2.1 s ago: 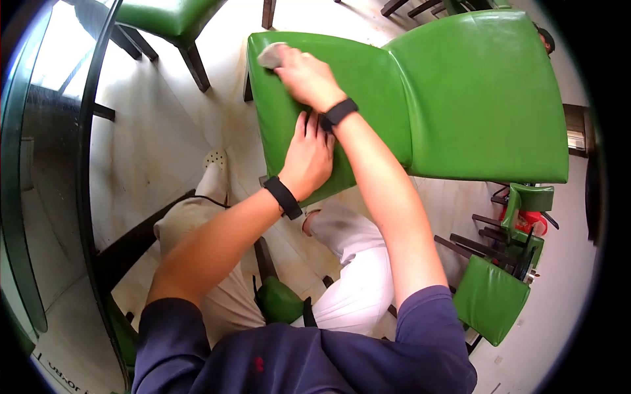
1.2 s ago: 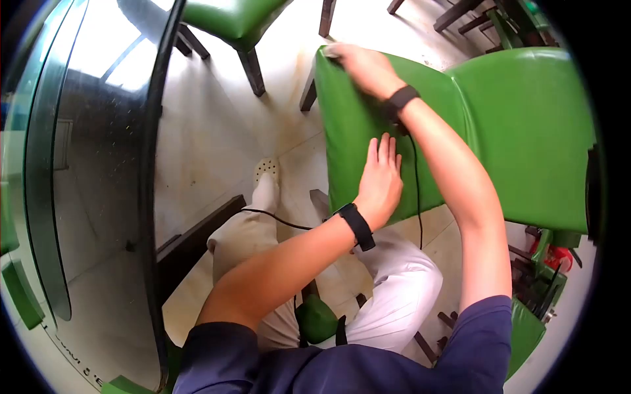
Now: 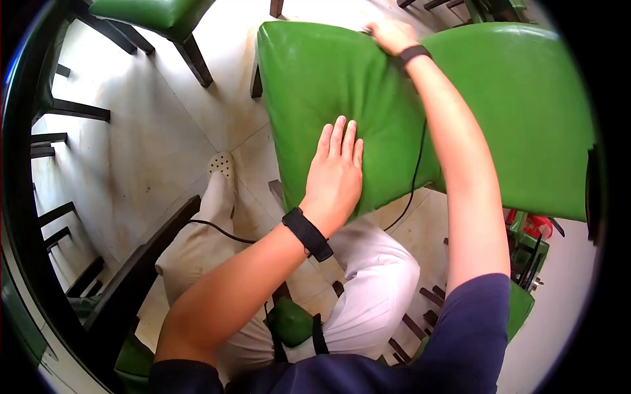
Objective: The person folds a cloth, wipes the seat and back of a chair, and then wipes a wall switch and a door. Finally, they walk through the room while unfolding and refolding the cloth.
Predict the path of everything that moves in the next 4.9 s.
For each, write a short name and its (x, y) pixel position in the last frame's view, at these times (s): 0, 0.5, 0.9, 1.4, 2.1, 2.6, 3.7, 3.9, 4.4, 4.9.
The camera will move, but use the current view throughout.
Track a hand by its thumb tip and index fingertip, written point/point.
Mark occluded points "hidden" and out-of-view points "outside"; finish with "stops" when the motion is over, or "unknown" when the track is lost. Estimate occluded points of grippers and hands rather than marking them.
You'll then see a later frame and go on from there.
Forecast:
small grey cloth: (368, 31) (288, 19) (238, 60) (252, 123) (276, 215) (284, 223) (394, 165) (430, 166) (412, 178) (458, 150)
left hand: (352, 184)/(356, 138) (347, 180)/(352, 136) (345, 182)/(352, 140) (277, 189)/(269, 199) (298, 120)/(279, 88) (300, 123)/(274, 85) (341, 170)/(350, 135) (338, 171)/(351, 136) (334, 171)/(349, 138) (337, 165)/(350, 137)
right hand: (376, 30)/(370, 30) (295, 20)/(288, 18) (246, 53)/(250, 53) (267, 155)/(278, 154) (289, 220)/(290, 214) (301, 233)/(290, 215) (394, 179)/(402, 168) (429, 177)/(436, 169) (407, 187)/(416, 178) (449, 165)/(469, 153)

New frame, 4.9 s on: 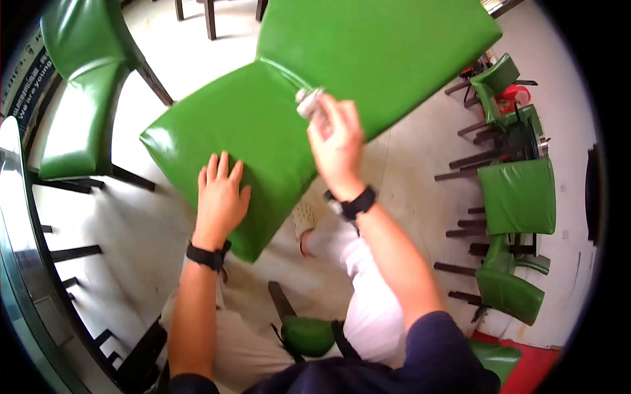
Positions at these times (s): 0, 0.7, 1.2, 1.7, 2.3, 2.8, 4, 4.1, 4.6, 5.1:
small grey cloth: (311, 103) (325, 82) outside outside (257, 17) (254, 37) (275, 49) (275, 66) (312, 45) (310, 46)
left hand: (243, 188)/(238, 161) (241, 186)/(236, 166) (243, 181)/(235, 169) (246, 181)/(239, 173) (250, 182)/(241, 171) (250, 181)/(239, 167) (253, 185)/(238, 163) (252, 184)/(238, 163) (262, 194)/(247, 171) (251, 185)/(237, 163)
right hand: (316, 121)/(321, 97) (338, 86)/(337, 83) outside outside (263, 19)/(265, 16) (262, 32)/(265, 32) (286, 49)/(284, 43) (284, 68)/(284, 62) (321, 40)/(323, 40) (324, 46)/(323, 39)

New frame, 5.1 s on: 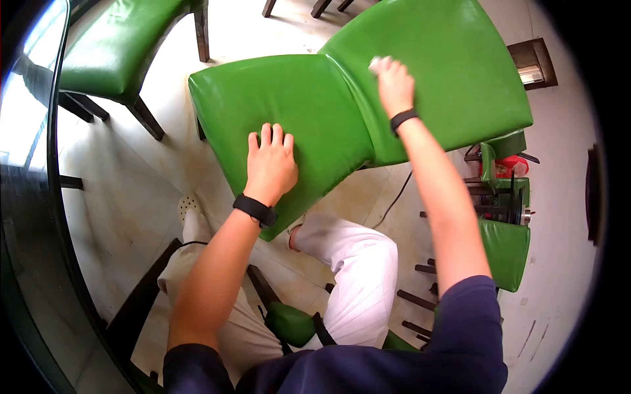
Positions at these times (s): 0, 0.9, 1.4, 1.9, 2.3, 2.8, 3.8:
small grey cloth: (377, 65) outside (361, 110) (508, 86) (436, 121) (379, 144) (446, 154)
left hand: (287, 163)/(283, 138) (83, 104)/(81, 95) (288, 166)/(285, 142) (288, 162)/(285, 141) (287, 164)/(287, 143) (289, 161)/(290, 140) (292, 157)/(291, 140)
right hand: (388, 70)/(390, 65) outside (371, 115)/(372, 112) (509, 100)/(509, 82) (430, 131)/(432, 116) (393, 152)/(390, 137) (442, 155)/(451, 150)

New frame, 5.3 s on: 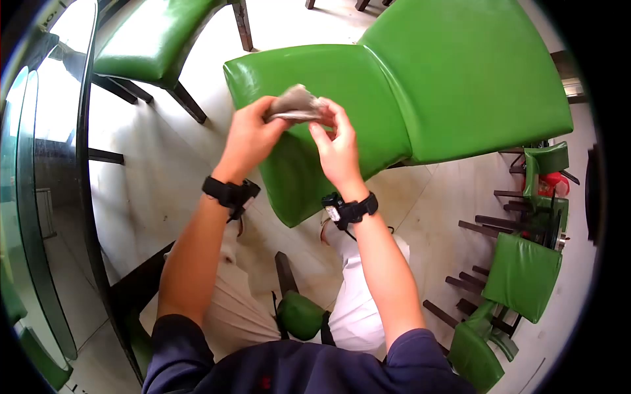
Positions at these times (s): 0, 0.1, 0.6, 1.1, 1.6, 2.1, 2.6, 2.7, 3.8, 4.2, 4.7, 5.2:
small grey cloth: (295, 104) (267, 94) (261, 84) (255, 63) (247, 59) (240, 112) (238, 62) (255, 83) (342, 159) (327, 82) (331, 81) (346, 50)
left hand: (285, 119)/(284, 109) (262, 106)/(259, 102) (250, 91)/(246, 78) (248, 74)/(248, 63) (237, 67)/(234, 59) (242, 125)/(234, 121) (239, 73)/(227, 70) (254, 99)/(246, 96) (328, 170)/(336, 160) (312, 85)/(317, 77) (327, 88)/(332, 76) (342, 62)/(346, 55)
right hand: (311, 124)/(316, 105) (310, 129)/(312, 113) (318, 132)/(315, 122) (311, 136)/(307, 131) (314, 140)/(313, 137) (326, 134)/(322, 134) (346, 121)/(341, 121) (353, 118)/(348, 119) (374, 115)/(370, 113) (360, 128)/(360, 120) (343, 86)/(342, 70) (358, 57)/(358, 56)

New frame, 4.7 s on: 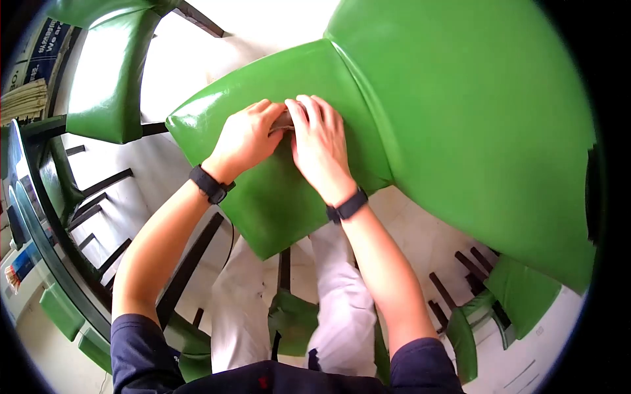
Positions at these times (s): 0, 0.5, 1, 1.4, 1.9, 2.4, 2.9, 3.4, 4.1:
small grey cloth: (283, 121) (311, 51) (376, 168) (335, 162) (390, 203) (341, 215) (335, 158) (292, 58) (245, 223)
left hand: (280, 130)/(285, 110) (306, 71)/(312, 57) (371, 187)/(373, 180) (323, 176)/(323, 171) (368, 208)/(379, 194) (334, 241)/(339, 231) (310, 156)/(321, 141) (279, 69)/(283, 67) (215, 229)/(248, 205)
right hand: (299, 127)/(295, 104) (330, 58)/(331, 57) (389, 192)/(389, 190) (336, 190)/(340, 177) (388, 220)/(393, 198) (335, 236)/(335, 234) (337, 181)/(352, 158) (293, 61)/(296, 60) (261, 240)/(270, 223)

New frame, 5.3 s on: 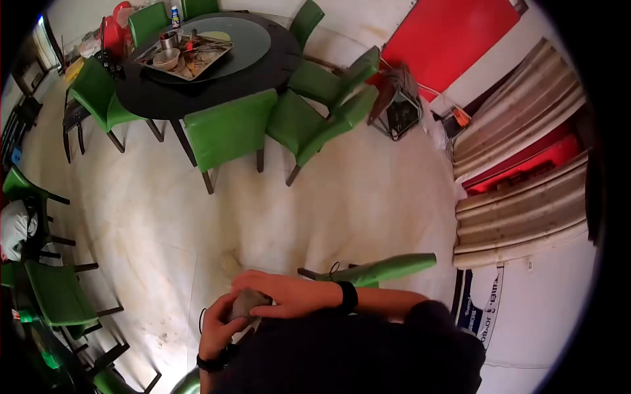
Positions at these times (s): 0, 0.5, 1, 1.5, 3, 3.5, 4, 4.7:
small grey cloth: (248, 304) (207, 156) (242, 88) (244, 92) (221, 102) (210, 102) (227, 96) (183, 109)
left hand: (247, 317)/(240, 291) (195, 171)/(195, 150) (192, 129)/(190, 106) (196, 131)/(201, 113) (200, 133)/(207, 117) (199, 130)/(205, 117) (200, 128)/(206, 112) (188, 143)/(194, 122)
right hand: (257, 311)/(238, 286) (207, 151)/(212, 145) (239, 97)/(245, 89) (240, 100)/(244, 94) (225, 111)/(228, 104) (218, 108)/(219, 103) (235, 103)/(236, 99) (191, 114)/(192, 109)

